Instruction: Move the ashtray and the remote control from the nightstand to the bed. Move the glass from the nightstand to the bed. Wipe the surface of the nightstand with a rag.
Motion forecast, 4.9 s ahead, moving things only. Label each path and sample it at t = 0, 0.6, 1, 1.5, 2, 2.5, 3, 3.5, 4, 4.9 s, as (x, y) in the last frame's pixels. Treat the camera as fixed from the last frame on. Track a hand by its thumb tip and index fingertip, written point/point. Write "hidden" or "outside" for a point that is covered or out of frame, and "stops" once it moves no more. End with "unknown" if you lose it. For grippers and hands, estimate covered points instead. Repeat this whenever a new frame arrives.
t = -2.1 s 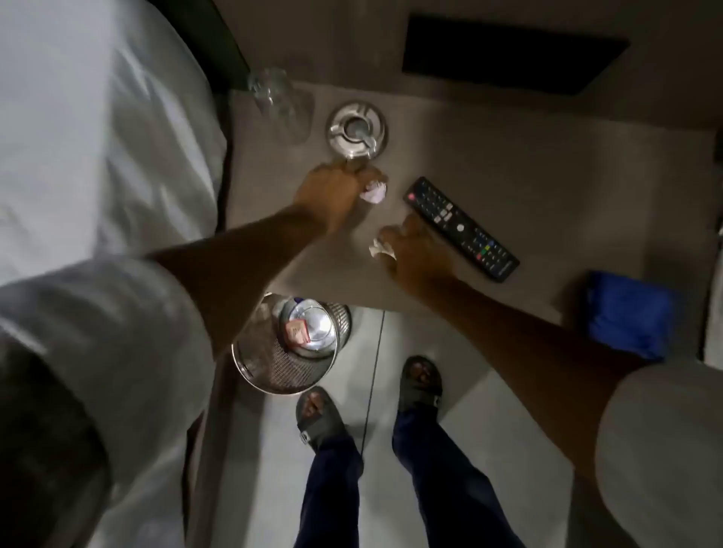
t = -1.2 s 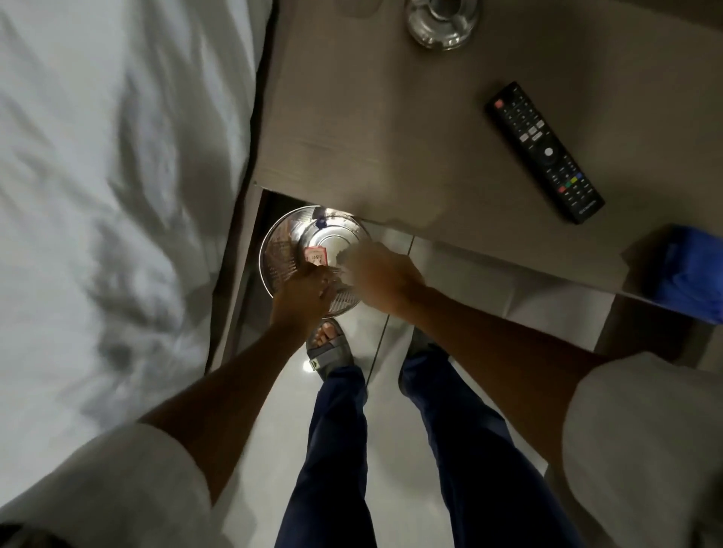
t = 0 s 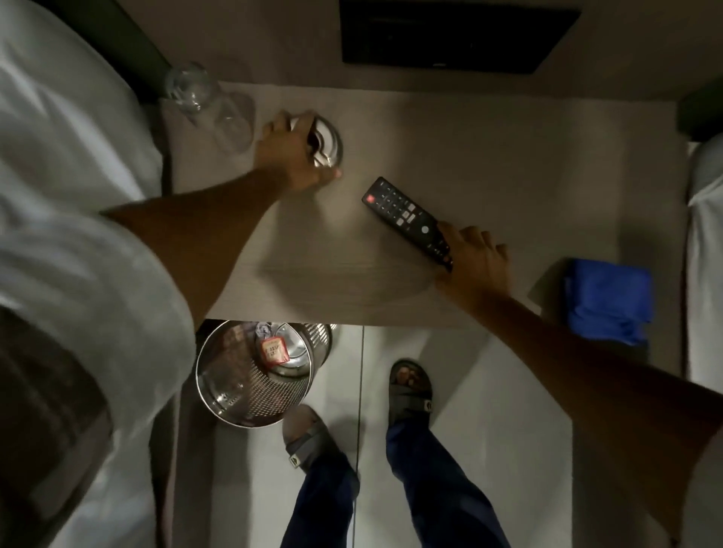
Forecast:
round steel ashtray: (317, 142) (130, 274) outside outside outside outside outside outside hidden hidden
black remote control: (413, 223) (191, 214) outside outside outside outside outside outside hidden hidden
clear drinking glass: (209, 105) (209, 105) (209, 105) (209, 105) (209, 100) outside outside outside hidden hidden
folded blue rag: (608, 301) (608, 301) (608, 301) (608, 301) (608, 301) (608, 301) (608, 301) (608, 301) (608, 301) (662, 288)
left hand: (339, 174)/(309, 110) (166, 302)/(90, 243) outside outside (102, 230)/(111, 198) outside outside outside (373, 317)/(369, 282) (435, 257)/(414, 218)
right hand: (443, 273)/(445, 225) (231, 277)/(243, 245) outside outside (202, 135)/(186, 95) (19, 54)/(63, 53) outside (220, 269)/(252, 238) (528, 315)/(557, 289) (617, 299)/(643, 275)

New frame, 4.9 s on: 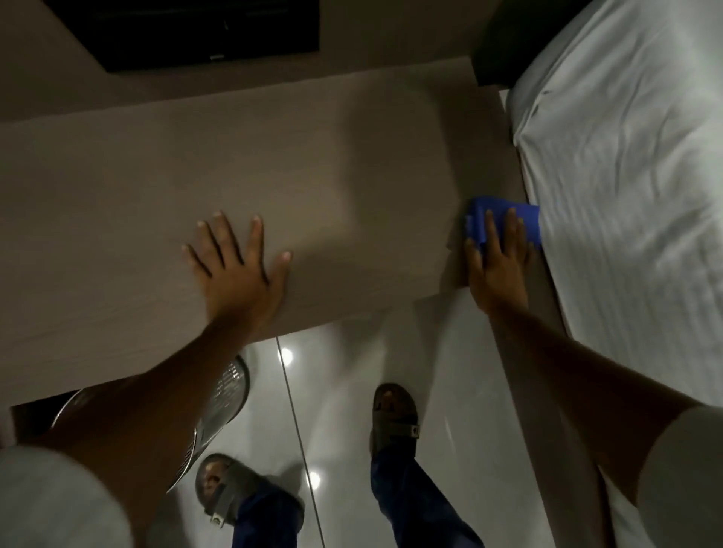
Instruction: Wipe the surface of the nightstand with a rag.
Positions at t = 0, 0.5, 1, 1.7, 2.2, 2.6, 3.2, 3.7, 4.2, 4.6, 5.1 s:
folded blue rag: (503, 224) (490, 168) (411, 111) (382, 254) (274, 194) (343, 257) (253, 174) (248, 119) outside outside (128, 316)
left hand: (284, 254)/(254, 220) (336, 247)/(317, 205) (336, 246)/(316, 204) (308, 234)/(300, 204) (68, 319)/(28, 280) (66, 320)/(29, 281) (55, 316)/(29, 283) (58, 316)/(29, 282) (64, 315)/(38, 281) (35, 366)/outside (7, 468)/outside
right hand: (469, 246)/(487, 217) (458, 191)/(472, 165) (398, 141)/(402, 111) (362, 287)/(363, 250) (255, 222)/(259, 186) (317, 279)/(337, 245) (236, 202)/(259, 177) (245, 142)/(257, 115) outside (4, 306)/outside (114, 382)/(131, 299)

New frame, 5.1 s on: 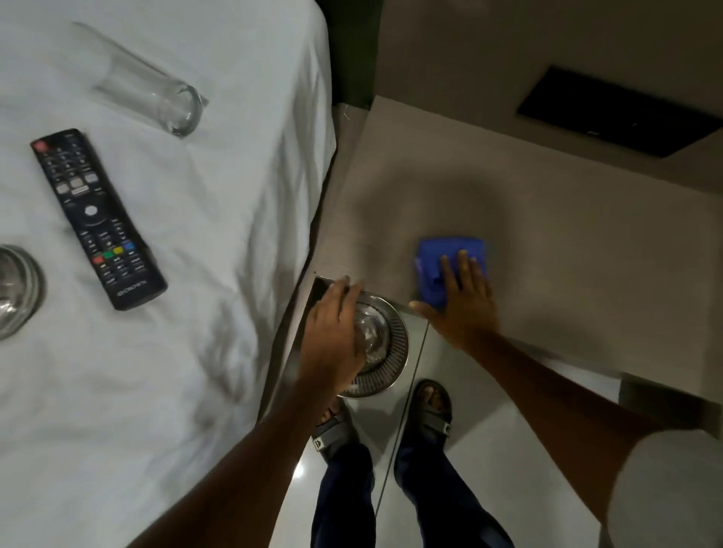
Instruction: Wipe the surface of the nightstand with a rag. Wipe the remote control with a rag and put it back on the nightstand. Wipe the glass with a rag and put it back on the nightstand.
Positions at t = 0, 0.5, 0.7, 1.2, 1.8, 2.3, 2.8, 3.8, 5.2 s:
black remote control: (98, 218) (83, 196) (99, 211) (314, 298) (267, 243) (399, 248) (464, 228) (485, 236) (485, 236)
clear drinking glass: (141, 90) (141, 90) (141, 90) (141, 90) (141, 90) (141, 90) (141, 90) (141, 90) (360, 231)
folded blue rag: (451, 269) (451, 306) (436, 308) (326, 171) (355, 360) (417, 199) (545, 276) (544, 254) (394, 202)
left hand: (362, 321)/(355, 283) (174, 239)/(113, 210) (164, 252)/(75, 242) (277, 329)/(326, 350) (292, 275)/(303, 284) (398, 238)/(424, 245) (479, 254)/(467, 249) (364, 154)/(331, 122) (343, 269)/(336, 188)
right hand: (414, 305)/(445, 258) (450, 298)/(446, 285) (441, 299)/(431, 290) (351, 205)/(341, 160) (376, 343)/(352, 344) (441, 234)/(424, 202) (562, 261)/(542, 255) (549, 248)/(552, 224) (416, 182)/(406, 193)

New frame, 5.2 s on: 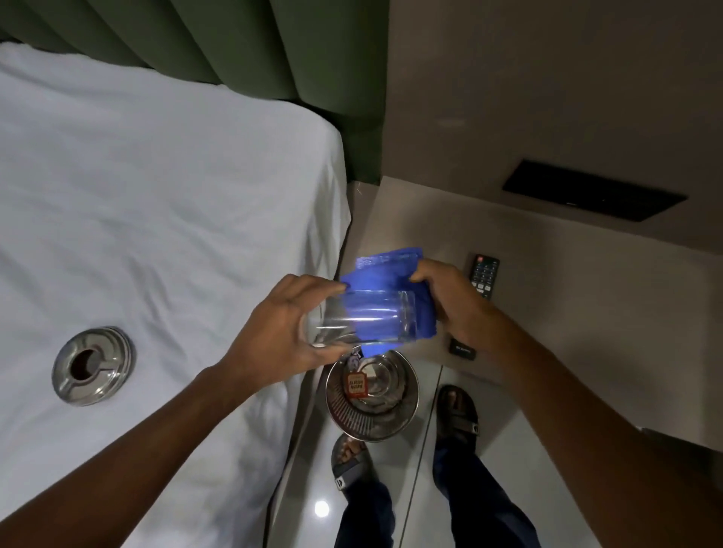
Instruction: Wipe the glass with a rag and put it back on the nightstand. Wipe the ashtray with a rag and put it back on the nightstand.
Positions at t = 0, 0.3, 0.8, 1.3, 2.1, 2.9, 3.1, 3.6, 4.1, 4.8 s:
round steel ashtray: (93, 365) (93, 365) (93, 365) (93, 365) (93, 365) (96, 351) (116, 344) (246, 316) (422, 267) (455, 223)
clear drinking glass: (364, 318) (376, 295) (434, 311) (419, 212) (406, 194) stops
folded blue rag: (390, 292) (422, 313) (467, 259) (522, 261) (428, 287) (212, 363) (208, 324) (290, 339) (460, 293) (617, 336)
left hand: (350, 350)/(345, 287) (381, 337)/(355, 281) (438, 343)/(417, 289) (443, 236)/(406, 224) (348, 279)/(330, 246) (86, 365)/(77, 379) (110, 366)/(112, 360) (238, 347)/(253, 330) (412, 282)/(417, 278) (443, 230)/(429, 230)
right hand: (406, 276)/(399, 284) (441, 293)/(428, 290) (489, 276)/(467, 250) (535, 255)/(527, 240) (429, 283)/(434, 260) (197, 369)/(209, 339) (213, 338)/(207, 311) (312, 377)/(278, 359) (468, 334)/(448, 301) (620, 325)/(648, 333)

